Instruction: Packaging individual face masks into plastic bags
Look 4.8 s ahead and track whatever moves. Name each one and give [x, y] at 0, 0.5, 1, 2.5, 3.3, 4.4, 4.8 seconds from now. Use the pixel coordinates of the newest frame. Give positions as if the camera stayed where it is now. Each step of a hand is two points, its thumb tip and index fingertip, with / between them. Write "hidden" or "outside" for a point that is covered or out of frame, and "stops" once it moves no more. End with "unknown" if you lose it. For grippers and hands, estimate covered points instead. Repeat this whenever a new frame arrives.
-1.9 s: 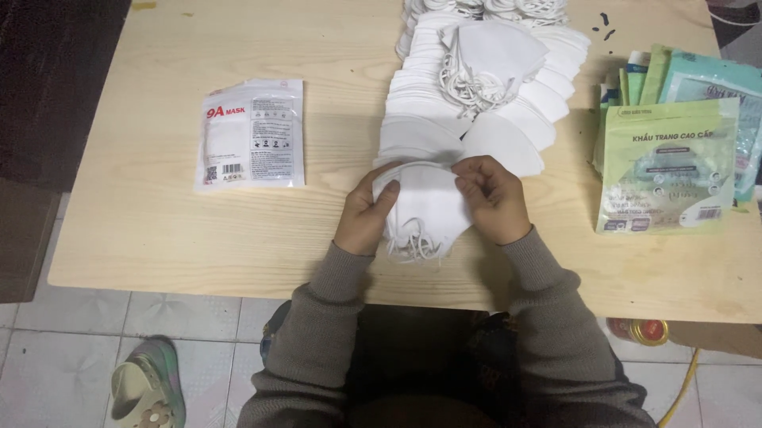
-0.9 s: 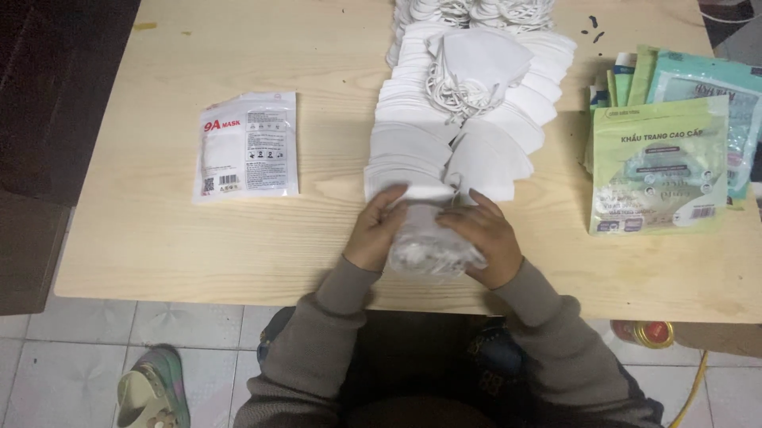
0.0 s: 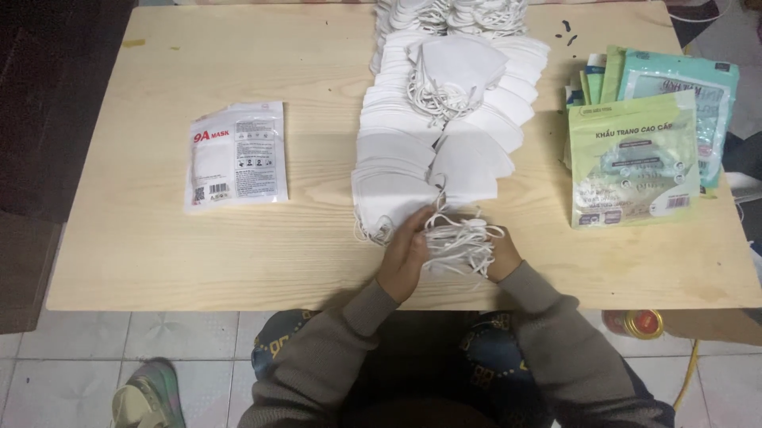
stack of white face masks: [457, 244] [409, 223] [413, 224] [388, 238] stops
left hand: [417, 238]/[430, 210] [405, 205]/[408, 195] [402, 214]/[406, 196] [359, 171]/[391, 187] [360, 168]/[406, 177] [361, 168]/[408, 176] [359, 179]/[391, 183]
right hand: [446, 237]/[443, 222] [423, 203]/[411, 194] [424, 226]/[421, 207] [413, 229]/[408, 202] [412, 234]/[398, 226] [394, 253]/[396, 227] [404, 240]/[394, 226]

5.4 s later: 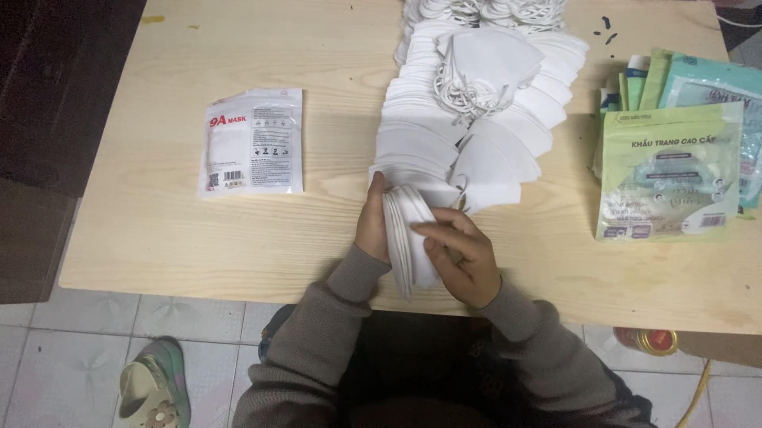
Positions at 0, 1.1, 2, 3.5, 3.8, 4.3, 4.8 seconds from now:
stack of white face masks: [410, 239] [412, 239] [413, 239] [392, 229] [403, 239] [398, 249] [445, 230]
left hand: [380, 175]/[412, 180] [379, 176]/[399, 181] [381, 173]/[405, 185] [383, 165]/[428, 181] [395, 172]/[431, 183] [381, 186]/[396, 188] [409, 209]/[369, 178]
right hand: [431, 239]/[417, 228] [418, 250]/[420, 227] [426, 245]/[423, 223] [461, 228]/[458, 213] [424, 242]/[412, 246] [432, 256]/[426, 247] [472, 233]/[482, 200]

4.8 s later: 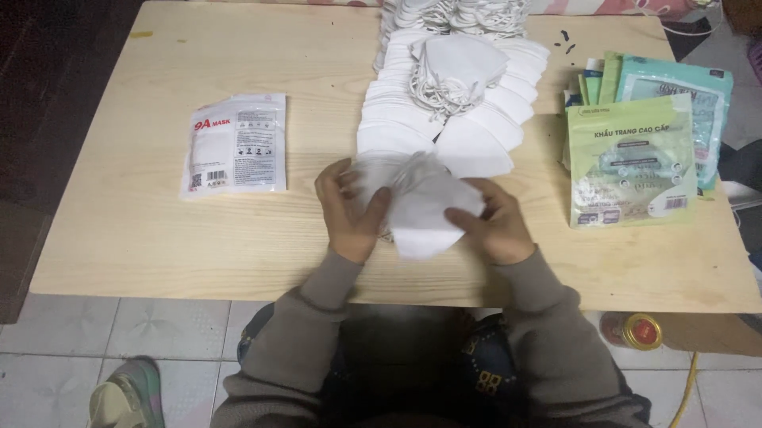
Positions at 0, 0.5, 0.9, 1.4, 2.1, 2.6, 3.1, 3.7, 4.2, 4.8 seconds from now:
stack of white face masks: [423, 209] [446, 222] [456, 229] [397, 196] [297, 185] [221, 191] [269, 199] [427, 268] [491, 215] [446, 260]
light green mask pouch: [631, 160] [631, 160] [631, 160] [639, 158] [634, 174] [443, 190] [365, 222] [349, 218] [366, 218] [369, 246]
left hand: [387, 188]/[348, 160] [440, 244]/[447, 228] [456, 254]/[449, 228] [413, 223]/[400, 198] [322, 213]/[311, 197] [257, 212]/[243, 187] [307, 230]/[285, 201] [419, 296]/[423, 262] [380, 267]/[371, 232] [402, 272]/[400, 249]
right hand: [449, 213]/[457, 182] [456, 245]/[460, 206] [458, 248]/[459, 206] [550, 184]/[582, 153] [587, 184]/[603, 152] [459, 240]/[450, 227] [407, 190]/[383, 195] [443, 290]/[427, 216] [500, 221]/[502, 184] [452, 256]/[446, 223]

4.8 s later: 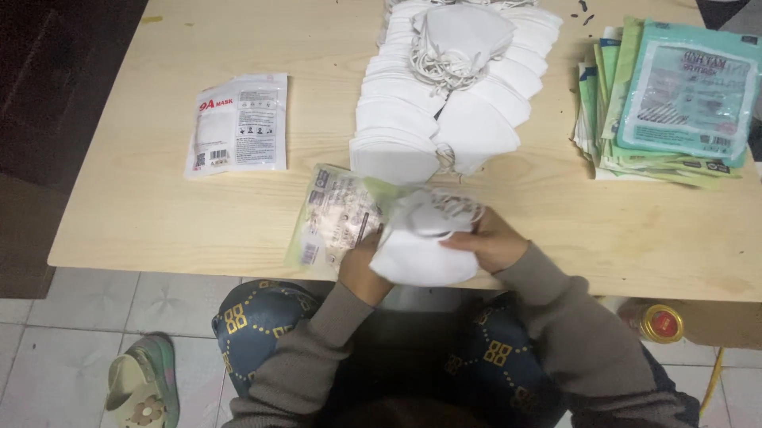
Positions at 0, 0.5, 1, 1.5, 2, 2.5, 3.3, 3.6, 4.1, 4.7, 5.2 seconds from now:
stack of white face masks: [426, 240] [425, 233] [413, 240] [365, 248] [355, 247] [352, 246] hidden hidden hidden hidden hidden
light green mask pouch: [351, 226] [346, 232] [351, 233] [368, 242] [373, 247] [373, 247] [384, 255] [381, 237] [408, 146] [358, 118] [260, 124]
white 9A mask pouch: [238, 125] [238, 125] [238, 125] [238, 125] [238, 125] [238, 125] [238, 125] [238, 125] [292, 126] [261, 117] [166, 128]
left hand: [387, 254]/[386, 231] [379, 240]/[375, 220] [386, 243]/[382, 214] [404, 257]/[409, 231] [412, 257]/[415, 229] [401, 306]/[403, 255] [341, 249]/[351, 235] [332, 207]/[349, 202] [345, 139]/[328, 115] [314, 135]/[296, 112] [317, 128]/[294, 95]
right hand: [431, 236]/[427, 202] [434, 233]/[433, 202] [407, 245]/[408, 213] [408, 251]/[395, 236] [408, 247]/[406, 228] [439, 222]/[430, 213] [434, 224]/[426, 212] [421, 231]/[415, 209] [412, 163]/[431, 144] [370, 129]/[384, 117] [406, 167]/[405, 148]

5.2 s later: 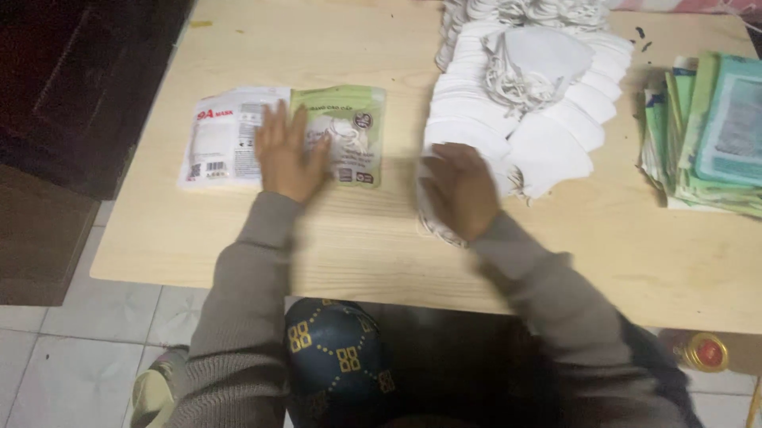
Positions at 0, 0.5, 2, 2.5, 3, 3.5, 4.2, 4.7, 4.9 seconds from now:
small stack of white face masks: [450, 202] [405, 196] [402, 221] [383, 208] [369, 199] [396, 219] [371, 208] stops
white folded face mask: hidden hidden hidden hidden [446, 173] [409, 215] hidden hidden hidden
left hand: [330, 141]/[305, 107] [384, 182]/[380, 170] [383, 202]/[388, 187] [353, 187]/[365, 178] [333, 177]/[352, 169] [362, 189]/[381, 179] [336, 183]/[353, 173] [328, 181]/[341, 172] [334, 183]/[348, 176]
right hand: [424, 182]/[424, 162] [427, 196]/[433, 163] [431, 197]/[431, 187] [438, 192]/[445, 163] [469, 164]/[476, 155] [435, 196]/[438, 189] [427, 193]/[437, 157] [452, 168]/[458, 159] [463, 161]/[465, 158]

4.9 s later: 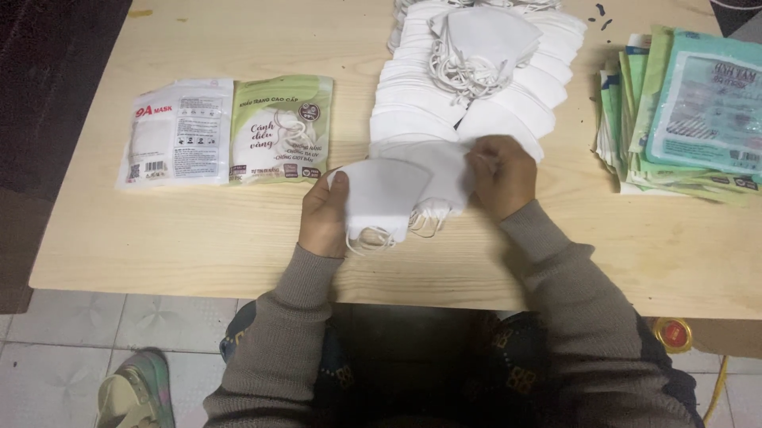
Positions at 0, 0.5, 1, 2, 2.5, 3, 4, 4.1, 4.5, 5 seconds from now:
small stack of white face masks: [380, 201] [395, 207] [399, 212] [395, 211] [396, 211] [395, 211] [404, 213] stops
white folded face mask: [438, 176] [418, 200] hidden hidden hidden hidden hidden hidden hidden hidden
few white folded face masks: hidden hidden hidden [442, 173] [449, 169] [450, 166] stops
left hand: [342, 174]/[356, 168] [354, 174]/[372, 166] [366, 182]/[381, 175] [359, 180]/[375, 172] [360, 180]/[376, 173] [361, 180]/[376, 173] [372, 184]/[381, 177] stops
right hand: [475, 153]/[476, 151] [453, 173]/[457, 164] [433, 179]/[434, 174] [484, 152]/[487, 150] [474, 162]/[487, 149] [491, 143]/[490, 140] [455, 162]/[460, 157] [463, 161]/[480, 139] [470, 170]/[481, 144] [467, 167]/[479, 151]

